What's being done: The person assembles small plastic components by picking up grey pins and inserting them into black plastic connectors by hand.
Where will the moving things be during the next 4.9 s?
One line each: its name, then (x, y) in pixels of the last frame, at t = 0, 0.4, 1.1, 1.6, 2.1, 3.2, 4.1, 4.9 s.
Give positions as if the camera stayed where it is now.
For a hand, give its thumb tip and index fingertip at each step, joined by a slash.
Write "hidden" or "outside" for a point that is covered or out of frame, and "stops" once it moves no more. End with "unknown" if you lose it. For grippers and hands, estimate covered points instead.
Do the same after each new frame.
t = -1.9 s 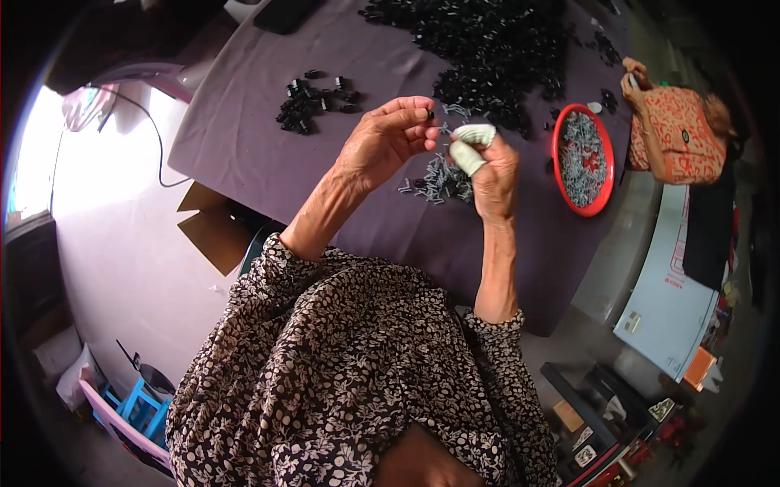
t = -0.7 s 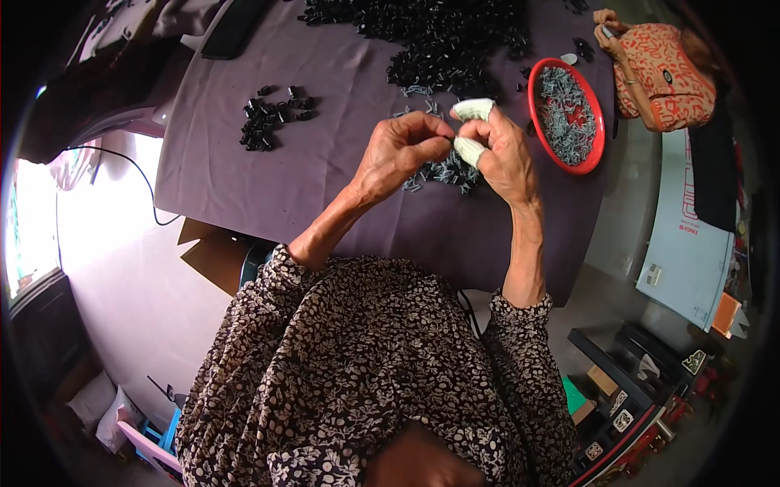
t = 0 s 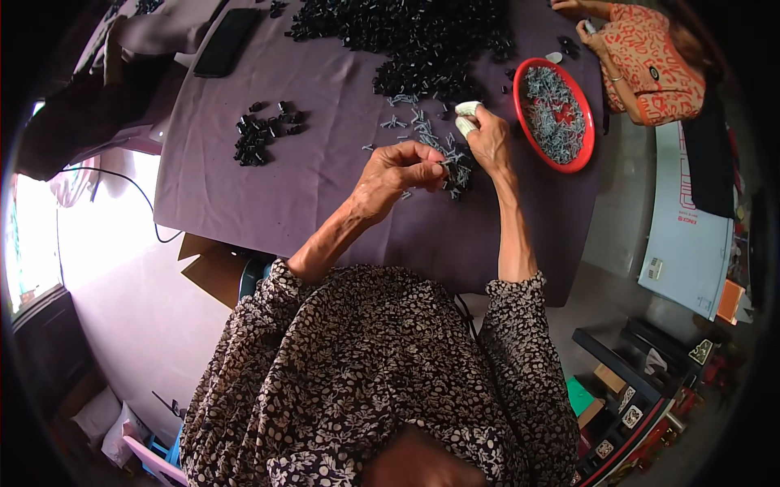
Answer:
black plastic connector: (441, 164) (423, 146) (449, 122) (483, 110) (481, 118) (479, 123) (471, 132) hidden
small grey pin: (448, 159) (428, 146) (456, 120) (488, 110) (488, 115) (483, 120) hidden hidden
black plastic connector: (445, 116) (440, 106) (459, 126) (493, 113) (508, 123) (488, 119) (476, 125) hidden
left hand: (440, 167)/(440, 164) (420, 150)/(421, 147) (451, 127)/(454, 123) (485, 114)/(485, 109) (482, 124)/(483, 116) (481, 126)/(484, 120) (466, 123)/(469, 130) (469, 157)/(471, 163)
right hand: (458, 117)/(460, 108) (440, 108)/(441, 101) (465, 138)/(468, 123) (499, 118)/(497, 106) (513, 132)/(512, 115) (497, 126)/(496, 109) (487, 143)/(489, 117) (480, 163)/(483, 159)

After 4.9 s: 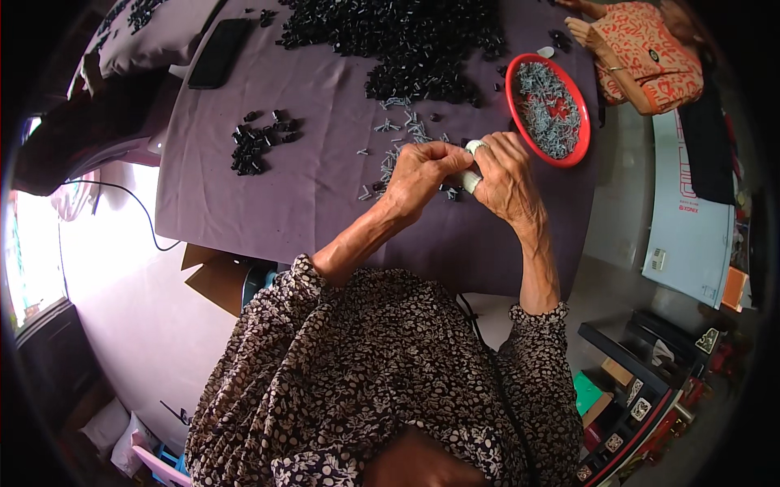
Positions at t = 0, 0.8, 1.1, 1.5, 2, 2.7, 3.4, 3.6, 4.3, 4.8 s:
black plastic connector: hidden hidden hidden hidden hidden hidden (403, 145) (352, 123) (344, 124) (386, 126)
small grey pin: (363, 152) (363, 152) (363, 152) (363, 152) (363, 152) (363, 152) (363, 152) (363, 152) (364, 149) (398, 133)
left hand: (465, 157)/(468, 163) (471, 186)/(471, 191) (476, 199)/(476, 202) (473, 192)/(471, 197) (480, 203)/(475, 203) (296, 134)/(292, 126) (392, 143)/(396, 142) (348, 127)/(352, 121) (344, 129)/(345, 124) (383, 129)/(387, 126)
right hand: (477, 163)/(479, 159) (473, 188)/(482, 189) (473, 199)/(492, 202) (463, 195)/(488, 196) (482, 197)/(493, 199) (441, 119)/(445, 112) (436, 156)/(433, 146) (432, 124)/(423, 115) (377, 141)/(381, 143) (411, 138)/(409, 131)

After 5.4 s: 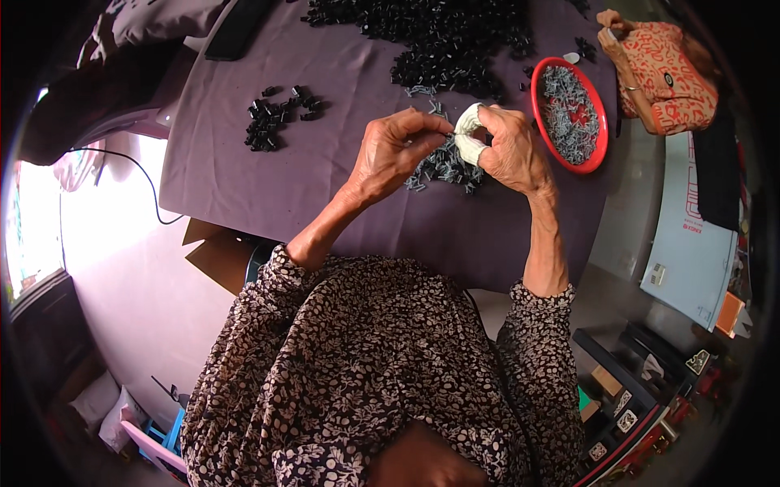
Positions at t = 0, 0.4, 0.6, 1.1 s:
left hand: (440, 140)/(445, 130) (445, 143)/(450, 135) (448, 143)/(452, 135) (459, 161)/(459, 159)
right hand: (463, 139)/(467, 127) (468, 149)/(472, 135) (467, 149)/(473, 135) (469, 154)/(474, 145)

